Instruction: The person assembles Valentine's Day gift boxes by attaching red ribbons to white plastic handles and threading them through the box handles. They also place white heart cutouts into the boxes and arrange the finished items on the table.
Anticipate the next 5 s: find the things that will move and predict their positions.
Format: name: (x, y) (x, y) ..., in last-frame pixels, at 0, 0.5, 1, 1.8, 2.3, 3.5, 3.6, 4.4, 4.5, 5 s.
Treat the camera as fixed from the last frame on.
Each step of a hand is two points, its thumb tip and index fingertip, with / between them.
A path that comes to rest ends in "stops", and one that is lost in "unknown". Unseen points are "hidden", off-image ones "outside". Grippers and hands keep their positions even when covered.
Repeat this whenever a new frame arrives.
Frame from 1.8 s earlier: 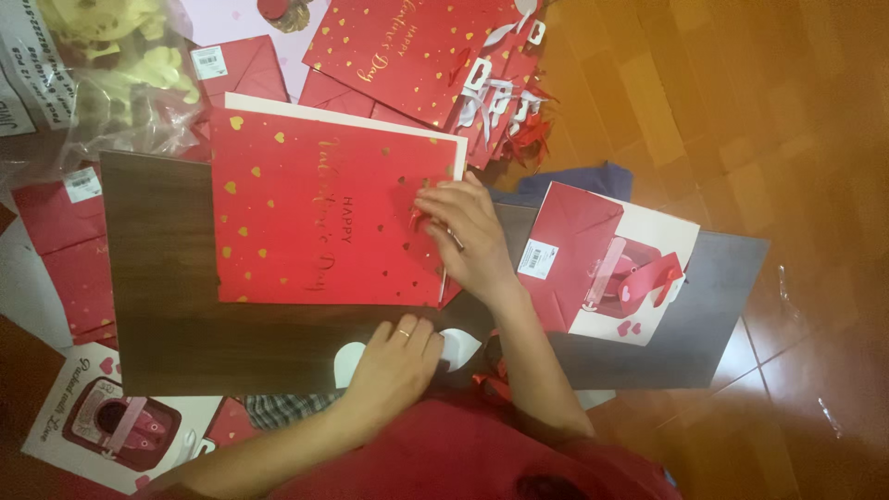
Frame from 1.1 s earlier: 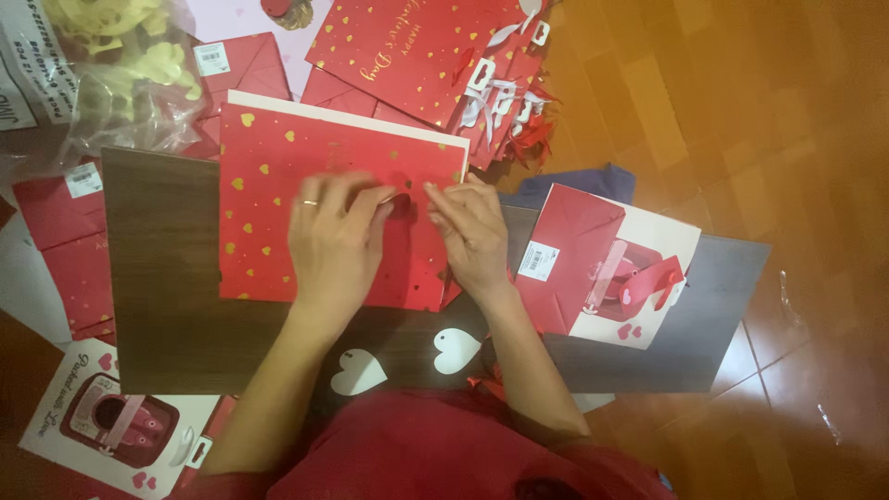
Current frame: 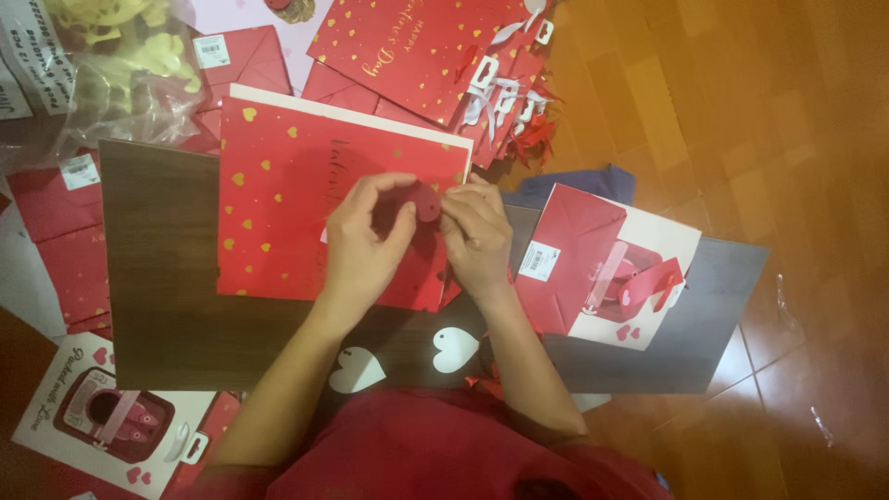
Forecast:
red and white heart tag: (410, 207) (420, 202) (420, 203) (414, 230) (416, 241) stops
left hand: (410, 206)/(406, 178) (434, 220)/(428, 191) (434, 213)/(429, 191) (414, 203)/(413, 174) (412, 201)/(413, 178) (409, 200)/(415, 196) (409, 200)/(413, 195) (409, 192)/(408, 182) (408, 189)/(407, 179) (411, 192)/(410, 173)
right hand: (437, 212)/(439, 202) (442, 212)/(443, 197) (445, 213)/(453, 183) (436, 213)/(434, 203) (435, 219)/(428, 211) (433, 227)/(442, 210) (435, 225)/(437, 217) (433, 225)/(429, 222) (434, 227)/(427, 224) (433, 220)/(432, 214)

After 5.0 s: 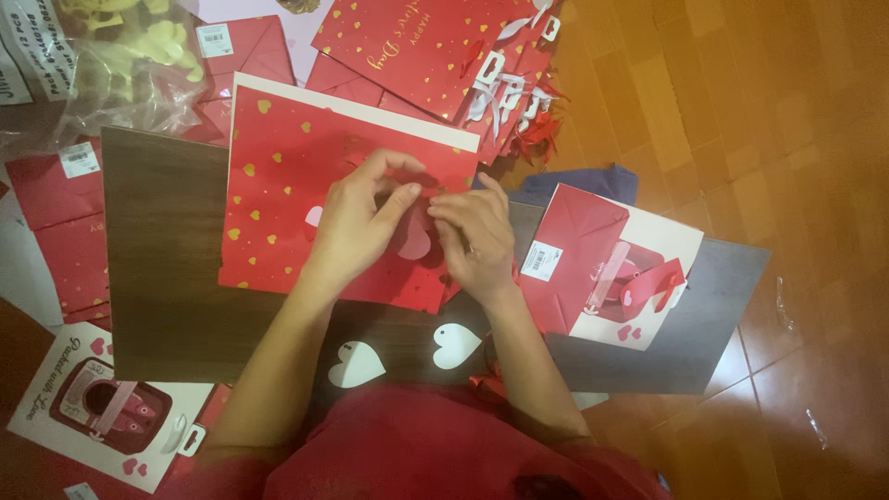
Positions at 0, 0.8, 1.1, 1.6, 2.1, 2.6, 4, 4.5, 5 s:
red and white heart tag: (413, 233) (467, 226) (455, 197) (453, 195) (459, 193) (462, 187) (456, 148) stops
red satin ribbon handle: (426, 204) (429, 226) (440, 220) (440, 220) (440, 220) (443, 221) (429, 220) (427, 220) (411, 210)
left hand: (415, 186)/(415, 167) (436, 234)/(432, 210) (438, 230)/(428, 209) (439, 226)/(426, 213) (431, 230)/(423, 224) (432, 228)/(431, 221) (431, 265)/(427, 257) (415, 261)/(431, 251) (424, 255)/(427, 246)
right hand: (437, 214)/(436, 209) (455, 214)/(470, 205) (451, 212)/(458, 202) (448, 212)/(456, 204) (455, 204)/(472, 196) (448, 231)/(442, 209) (447, 239)/(469, 218) (456, 263)/(465, 249) (434, 279)/(449, 242)

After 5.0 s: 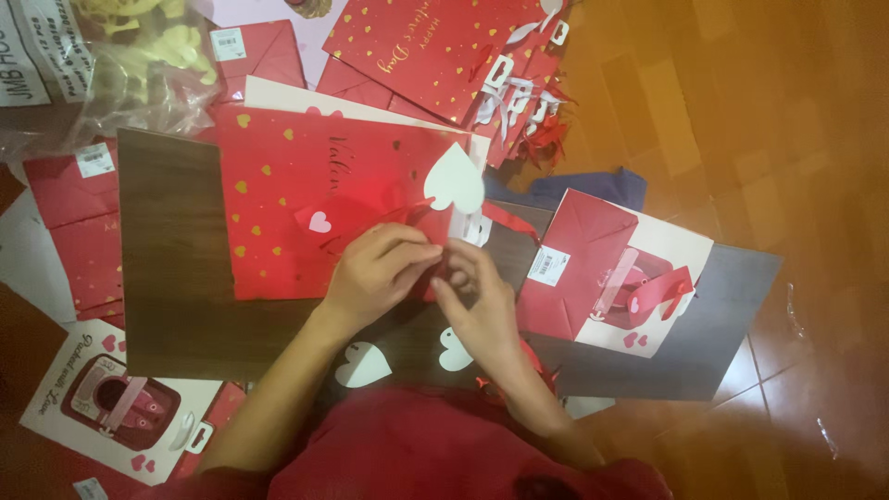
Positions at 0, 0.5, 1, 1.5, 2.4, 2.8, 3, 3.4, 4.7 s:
red satin ribbon handle: (414, 214) (419, 193) (422, 197) (423, 199) (423, 200) (422, 200) (422, 200) (422, 199) (452, 213)
left hand: (426, 259)/(430, 249) (428, 235)/(435, 226) (439, 242)/(438, 236) (446, 252)/(442, 246) (443, 260)/(437, 253) (443, 257)/(437, 249) (442, 255)/(439, 245) (440, 246)/(436, 238) (451, 252)/(441, 234)
right hand: (437, 282)/(452, 245) (454, 242)/(463, 247) (455, 239)/(464, 237) (455, 245)/(463, 236) (455, 243)/(461, 231) (456, 243)/(461, 236) (454, 243)/(460, 232) (470, 254)/(463, 238) (530, 232)/(528, 220)

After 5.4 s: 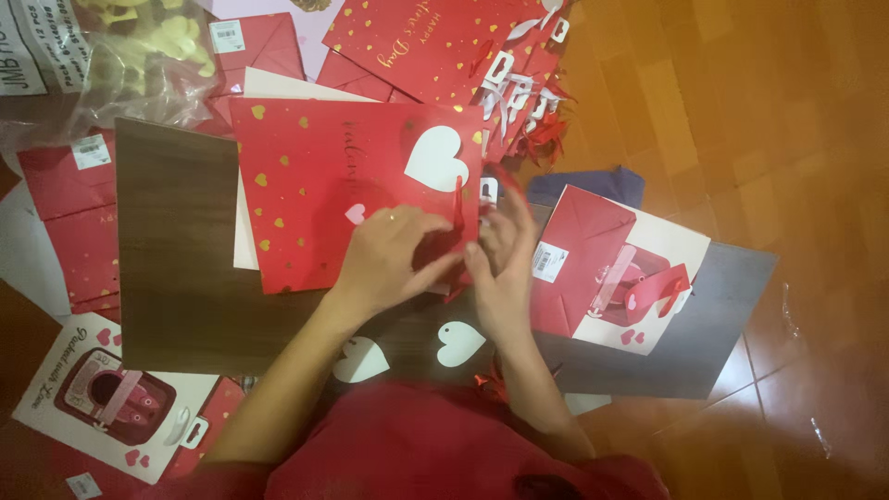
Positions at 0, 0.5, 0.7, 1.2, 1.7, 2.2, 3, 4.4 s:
red Valentine's gift bag with gold hearts: (358, 194) (501, 215) (613, 222) (580, 250) (568, 258) stops
red and white heart tag: (436, 160) (588, 211) (713, 232) (641, 237) (630, 248) stops
red and white heart tag: (460, 343) (460, 343) (460, 343) (460, 343) (459, 353) (452, 348) (470, 296) (429, 197)
red satin ribbon handle: (458, 211) (630, 264) (727, 280) (686, 288) (627, 300) stops
bunch of red satin ribbons: (493, 381) (493, 381) (493, 381) (493, 381) (493, 381) (494, 396) (496, 420) (429, 317)
left hand: (455, 256)/(441, 227) (390, 248)/(380, 246) (397, 231)/(397, 218) (409, 233)/(412, 219) (408, 233)/(411, 222) (405, 232)/(408, 223) (467, 314)/(458, 282) (419, 215)/(423, 162)
right hand: (470, 251)/(512, 193) (594, 281)/(632, 248) (707, 296)/(750, 265) (642, 261)/(650, 250) (454, 361)/(464, 320) (451, 371)/(453, 324) (485, 303)/(487, 293) (475, 226)/(467, 200)

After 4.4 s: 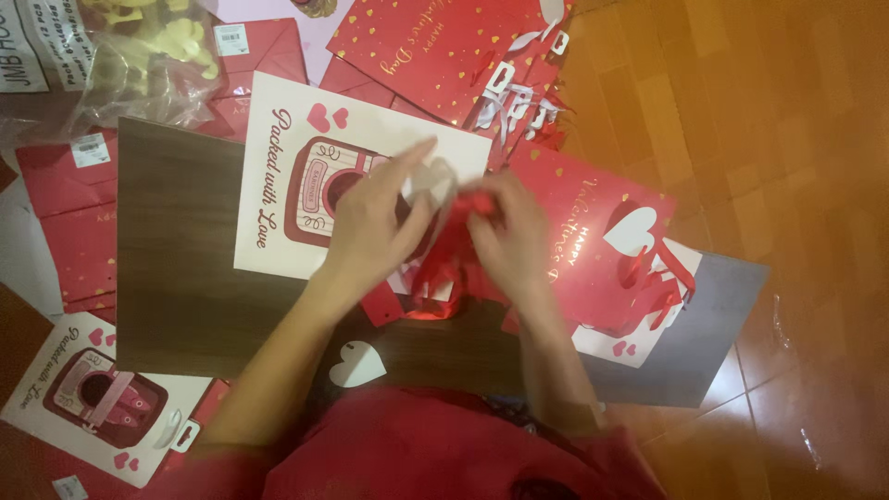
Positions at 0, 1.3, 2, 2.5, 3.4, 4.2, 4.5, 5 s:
red and white heart tag: (433, 183) (411, 152) (406, 148) (418, 165) (416, 176) (427, 170) (427, 172) (417, 185)
bunch of red satin ribbons: (444, 257) (443, 231) (426, 251) (443, 263) (429, 268) (433, 270) (418, 292) (426, 278)
left hand: (425, 196)/(430, 143) (426, 196)/(424, 145) (395, 160)/(396, 149) (423, 180)/(427, 163) (437, 201)/(442, 186) (434, 187)/(439, 174) (427, 182)/(433, 150) (435, 189)/(432, 173)
right hand: (478, 211)/(471, 184) (452, 194)/(446, 184) (416, 253)/(423, 251) (478, 187)/(464, 187) (627, 197)/(611, 196) (485, 210)/(487, 192) (415, 276)/(418, 253) (458, 190)/(465, 188)

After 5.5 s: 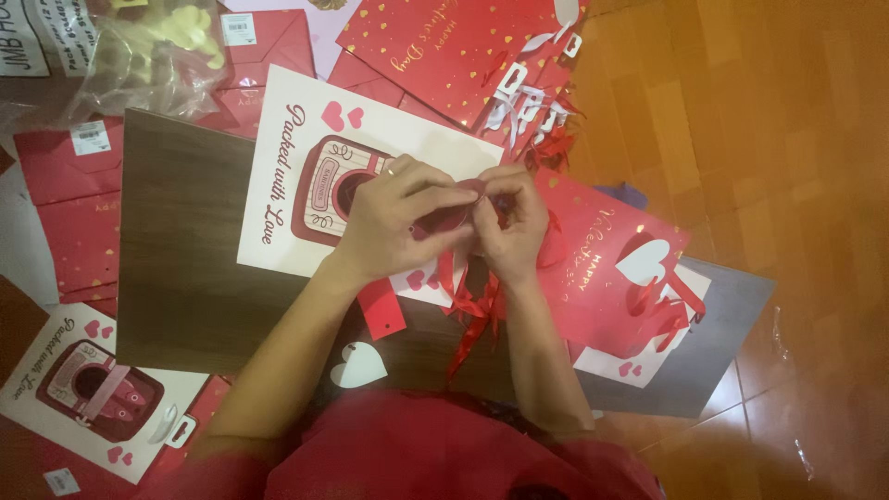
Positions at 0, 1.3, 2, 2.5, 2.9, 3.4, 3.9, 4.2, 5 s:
red and white heart tag: (447, 211) (445, 217) (436, 220) stops
left hand: (460, 226)/(465, 196) (463, 206)/(463, 198) (451, 214)/(452, 214) (443, 203)/(449, 200) (444, 203)/(451, 198) (443, 205)/(452, 199) (445, 203)/(452, 198) (445, 203)/(455, 195) (453, 207)/(456, 197)
right hand: (479, 196)/(485, 192) (494, 211)/(502, 208) (492, 213)/(498, 208) (487, 208)/(490, 201) (485, 206)/(488, 200) (487, 213)/(490, 194) (489, 221)/(486, 203) (502, 238)/(501, 222) (485, 213)/(489, 203)

